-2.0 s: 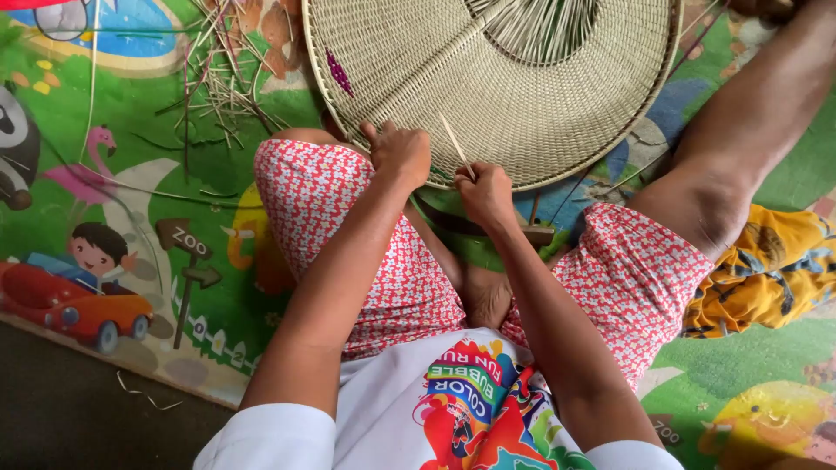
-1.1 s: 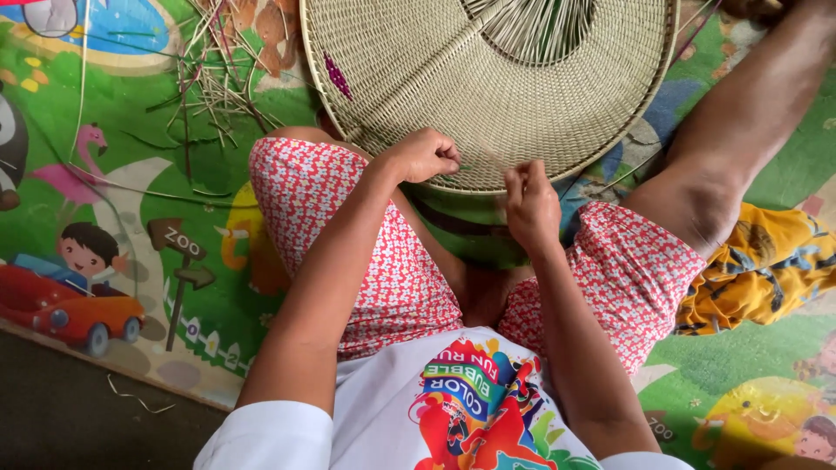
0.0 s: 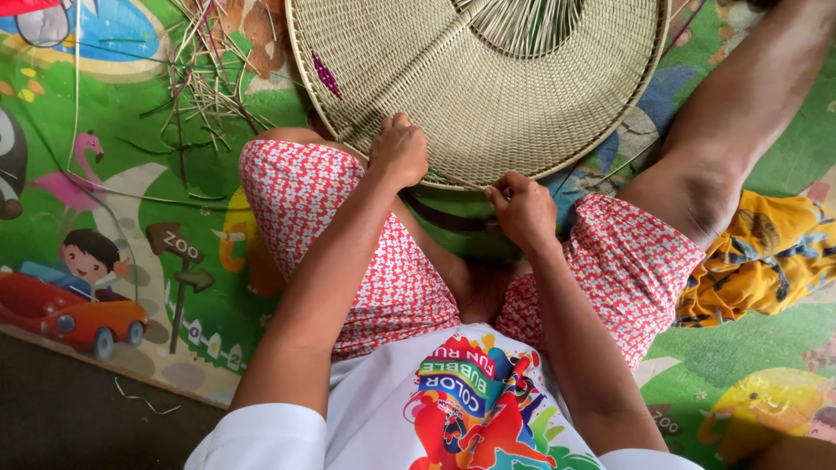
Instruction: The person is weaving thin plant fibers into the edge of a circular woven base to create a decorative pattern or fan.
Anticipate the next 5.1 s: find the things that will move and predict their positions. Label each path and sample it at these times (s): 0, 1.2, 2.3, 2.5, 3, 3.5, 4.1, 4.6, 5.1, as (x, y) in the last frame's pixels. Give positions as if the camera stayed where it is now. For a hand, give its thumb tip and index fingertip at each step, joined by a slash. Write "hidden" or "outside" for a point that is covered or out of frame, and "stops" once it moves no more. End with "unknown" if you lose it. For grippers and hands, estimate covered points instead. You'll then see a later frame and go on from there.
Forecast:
pointed bamboo stick: (473, 187) (493, 163) (473, 155) (446, 154) (498, 137) (498, 193) (493, 192) (511, 184) (504, 182)
left hand: (421, 150)/(411, 156) (422, 156)/(413, 160) (429, 165)/(418, 163) (437, 163)/(426, 162) (465, 175)/(472, 181) (451, 175)/(440, 173) (446, 171)/(434, 174) (449, 173)/(430, 162) (453, 171)/(428, 159)
right hand: (490, 195)/(496, 194) (507, 182)/(512, 180) (466, 189)/(469, 182) (456, 185)/(459, 186) (482, 181)/(483, 185) (505, 193)/(516, 196) (505, 196)/(511, 196) (523, 190)/(529, 189) (519, 190)/(525, 190)

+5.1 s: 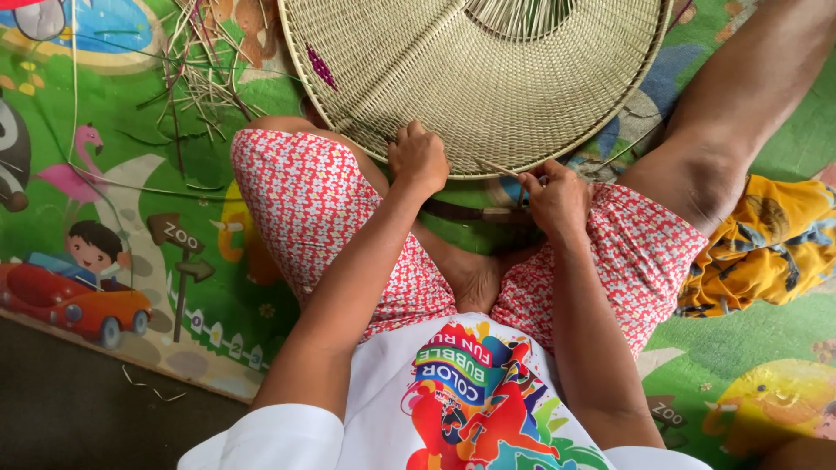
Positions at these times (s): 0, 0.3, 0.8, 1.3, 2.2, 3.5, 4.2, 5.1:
round woven fan: (475, 50) (471, 49) (468, 50) (470, 52) (469, 52) (460, 39) stops
pointed bamboo stick: (506, 171) (504, 170) (499, 171) (504, 150) (505, 150) (516, 166) (487, 153) (496, 150)
long green fiber strip: hidden hidden hidden hidden hidden (481, 176) (448, 167) (579, 185)
left hand: (453, 161)/(428, 147) (451, 164)/(431, 159) (426, 157)/(419, 161) (441, 159)/(435, 167) (442, 160)/(436, 164) (456, 221)/(452, 187) (469, 205)/(432, 190) (424, 161)/(417, 164)
right hand: (521, 179)/(528, 179) (519, 179)/(524, 180) (516, 181)/(521, 182) (512, 171)/(517, 173) (509, 177)/(516, 175) (535, 195)/(554, 197) (511, 175)/(519, 168) unknown

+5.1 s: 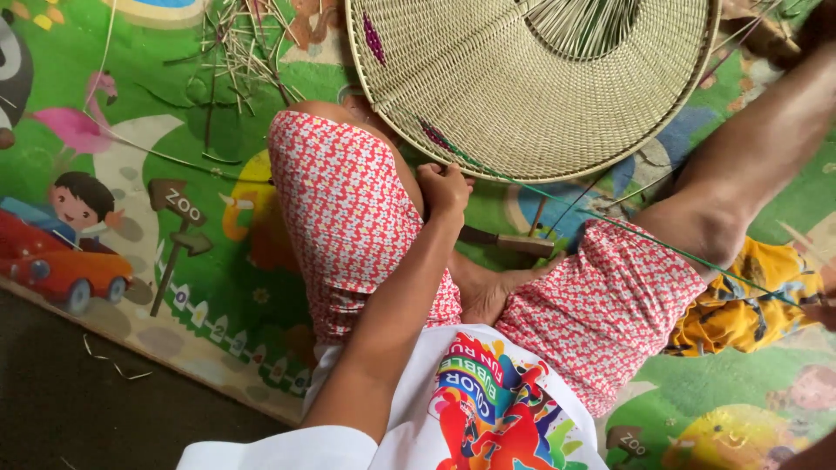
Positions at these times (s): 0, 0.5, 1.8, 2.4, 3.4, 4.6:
pointed bamboo stick: (521, 169) (522, 168) (512, 166) (532, 148) (521, 175) (527, 153)
long green fiber strip: (611, 221) (663, 240) (637, 92) (640, 90) (656, 97) (671, 94)

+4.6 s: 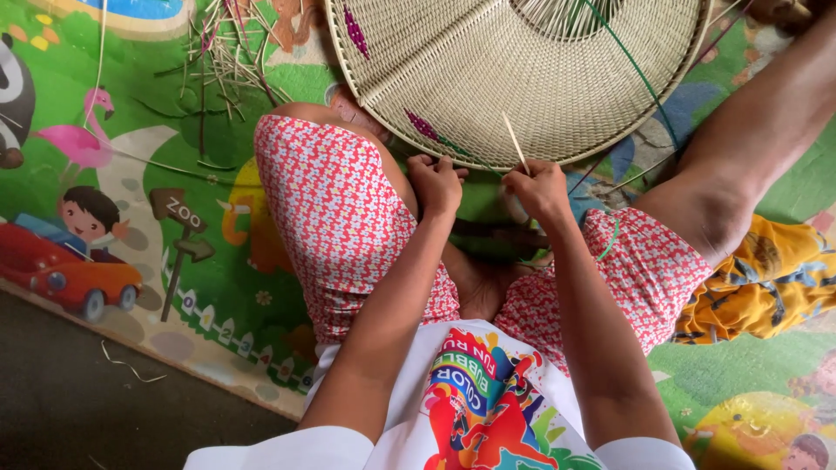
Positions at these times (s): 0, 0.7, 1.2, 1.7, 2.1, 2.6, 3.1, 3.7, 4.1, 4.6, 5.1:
round woven fan: (516, 42) (516, 42) (516, 42) (516, 42) (516, 42) (516, 42) (516, 42) (566, 16) (553, 14) stops
pointed bamboo stick: (517, 146) (512, 145) (514, 146) (515, 146) (515, 146) (514, 145) (651, 102) (659, 136) (587, 163) (437, 152) (465, 176)
long green fiber strip: (640, 76) (643, 80) (644, 81) (645, 81) (646, 82) (645, 84) (647, 38) stops
curved knife with wooden handle: (496, 231) (496, 231) (496, 231) (496, 231) (496, 231) (496, 231) (496, 231) (496, 231) (496, 231) (496, 231) (543, 246)
left hand: (442, 157)/(429, 158) (441, 158)/(428, 158) (441, 158)/(428, 158) (441, 158)/(428, 157) (441, 158)/(428, 157) (439, 158)/(427, 158) (444, 156)/(430, 160) (423, 127)/(412, 125) (410, 108)/(406, 92) (459, 158)/(467, 159) (551, 143)/(548, 143)
right hand: (503, 183)/(505, 185) (504, 179)/(504, 182) (507, 180)/(504, 184) (506, 180)/(504, 183) (508, 181)/(504, 184) (505, 182)/(503, 184) (615, 131)/(629, 135) (615, 163)/(628, 169) (585, 184)/(579, 200) (463, 212)/(461, 213) (483, 235)/(490, 230)

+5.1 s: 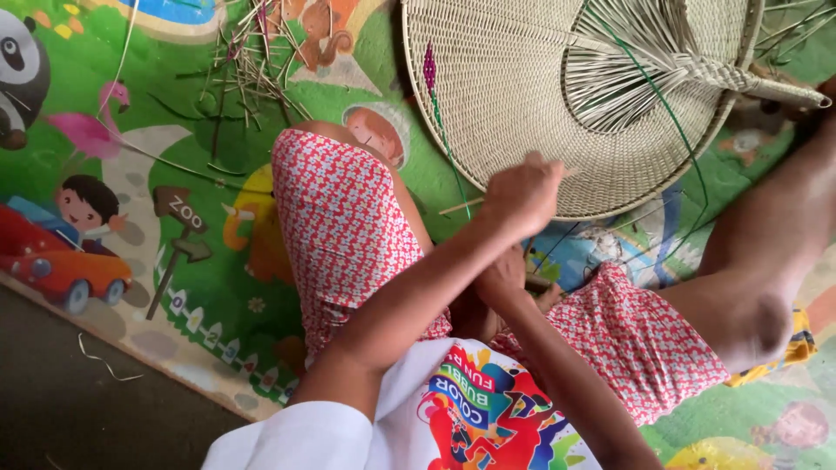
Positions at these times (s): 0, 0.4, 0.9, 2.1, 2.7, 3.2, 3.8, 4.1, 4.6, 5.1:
pointed bamboo stick: (468, 205) (373, 27) (466, 214) hidden (471, 260) (375, 35) (414, 208) stops
long green fiber strip: (666, 104) (666, 104) (666, 104) (666, 104) (666, 104) (666, 104) (623, 77) (620, 69) stops
curved knife with wooden handle: (533, 281) (494, 239) (662, 203) (660, 178) (673, 191) (648, 205) (570, 134) (539, 113) (530, 117) (530, 118)
left hand: (553, 185)/(550, 185) (412, 50)/(414, 50) (520, 218)/(524, 212) (496, 211)/(487, 224) (532, 266)/(526, 261) (361, 54)/(361, 52) (457, 217)/(459, 224) (462, 214)/(462, 223) (468, 216)/(466, 220) (465, 208)/(462, 214)
right hand: (475, 264)/(483, 259) (494, 251)/(494, 237) (654, 211)/(650, 191) (627, 156)/(616, 149) (637, 174)/(627, 163) (609, 176)/(598, 166) (474, 133)/(498, 134) (461, 132)/(485, 133) (460, 136)/(480, 132) (459, 138)/(480, 134)

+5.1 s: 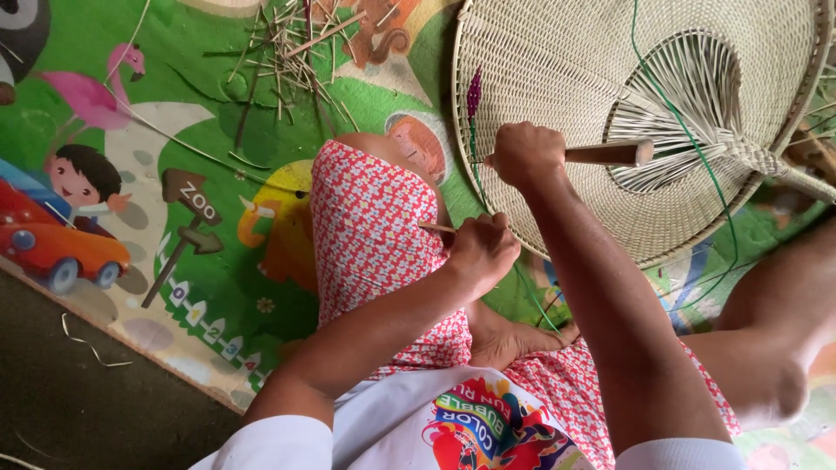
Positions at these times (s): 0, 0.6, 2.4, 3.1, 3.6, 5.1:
round woven fan: (636, 102) (636, 102) (636, 102) (632, 107) (623, 162) (623, 162)
pointed bamboo stick: (439, 227) hidden hidden hidden hidden (641, 286)
long green fiber strip: (692, 140) (694, 140) hidden (822, 134) hidden (572, 267)
curved knife with wooden handle: (570, 154) (569, 153) (565, 312) (565, 312) hidden hidden
left hand: (492, 239)/(487, 244) (487, 216)/(478, 227) unknown
right hand: (496, 163)/(517, 162) (490, 160)/(515, 160) outside (726, 252)/(743, 236) (670, 249)/(640, 222) (594, 304)/(587, 310)

